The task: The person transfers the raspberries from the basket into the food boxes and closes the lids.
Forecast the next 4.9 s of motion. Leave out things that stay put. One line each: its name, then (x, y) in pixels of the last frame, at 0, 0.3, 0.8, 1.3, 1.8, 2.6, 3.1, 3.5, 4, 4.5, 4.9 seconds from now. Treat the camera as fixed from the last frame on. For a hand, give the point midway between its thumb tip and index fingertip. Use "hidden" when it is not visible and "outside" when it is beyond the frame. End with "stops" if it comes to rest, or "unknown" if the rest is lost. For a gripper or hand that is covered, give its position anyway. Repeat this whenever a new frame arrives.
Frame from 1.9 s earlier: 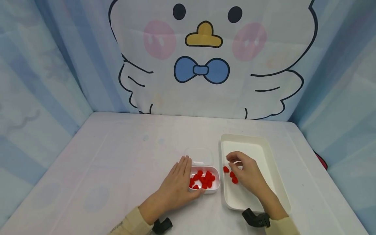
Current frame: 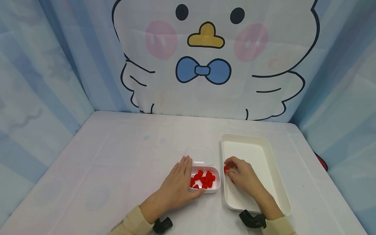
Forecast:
red raspberry: (226, 170) (227, 169) (227, 168) (229, 164) (230, 162) (225, 162) (220, 164) (214, 167) (206, 173) (199, 177) (198, 181)
right hand: (227, 166) (227, 167) (228, 165) (229, 162) (229, 160) (225, 160) (219, 162) (212, 166) (204, 172) (201, 175) (204, 172)

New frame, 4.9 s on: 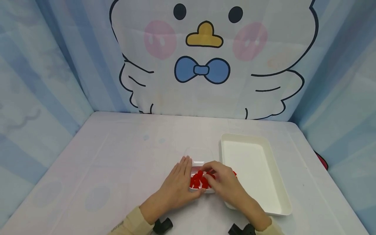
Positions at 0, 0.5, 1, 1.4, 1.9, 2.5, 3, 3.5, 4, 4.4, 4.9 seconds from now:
red raspberry: (235, 174) (235, 174) (235, 174) (235, 174) (235, 174) (235, 174) (233, 175) (233, 175) (234, 173) (234, 170) (231, 167)
right hand: (203, 172) (214, 165) (227, 158) (233, 159) (236, 165) (233, 169) (233, 170) (233, 169) (234, 168) (234, 166) (232, 163)

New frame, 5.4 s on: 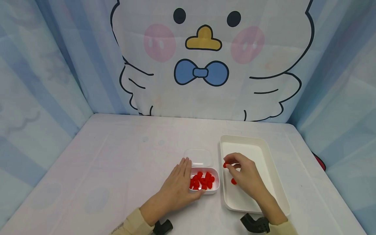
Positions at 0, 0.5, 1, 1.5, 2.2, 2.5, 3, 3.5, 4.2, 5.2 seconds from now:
red raspberry: (226, 165) (221, 164) (218, 165) (212, 168) (204, 175) (203, 179) hidden hidden hidden hidden
right hand: (226, 162) (221, 160) (219, 162) (212, 166) (202, 173) (202, 173) (207, 170) (218, 164) (229, 161) (232, 170)

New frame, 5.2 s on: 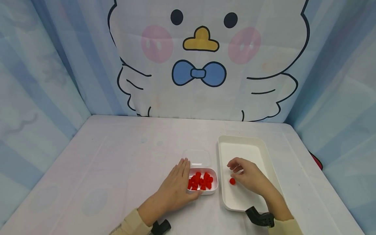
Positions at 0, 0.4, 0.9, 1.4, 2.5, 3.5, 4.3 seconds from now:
red raspberry: (233, 181) (232, 181) (232, 179) (230, 172) (204, 174) hidden hidden
right hand: (230, 170) (230, 177) (230, 178) (228, 169) (203, 171) (207, 151) (203, 154)

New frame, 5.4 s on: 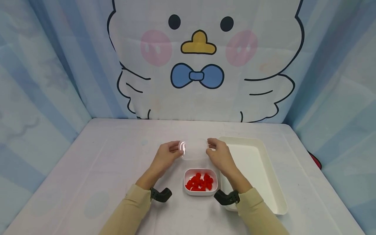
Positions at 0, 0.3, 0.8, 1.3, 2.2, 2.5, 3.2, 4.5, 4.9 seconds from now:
clear plastic food box lid: (194, 149) (197, 150) (197, 153) (198, 156) (199, 175) (199, 178) stops
left hand: (184, 146) (186, 146) (187, 148) (187, 155) (187, 176) (187, 180) (200, 181) stops
right hand: (208, 143) (208, 143) (211, 146) (211, 153) (214, 176) (214, 183) (208, 183) (203, 181) (206, 181)

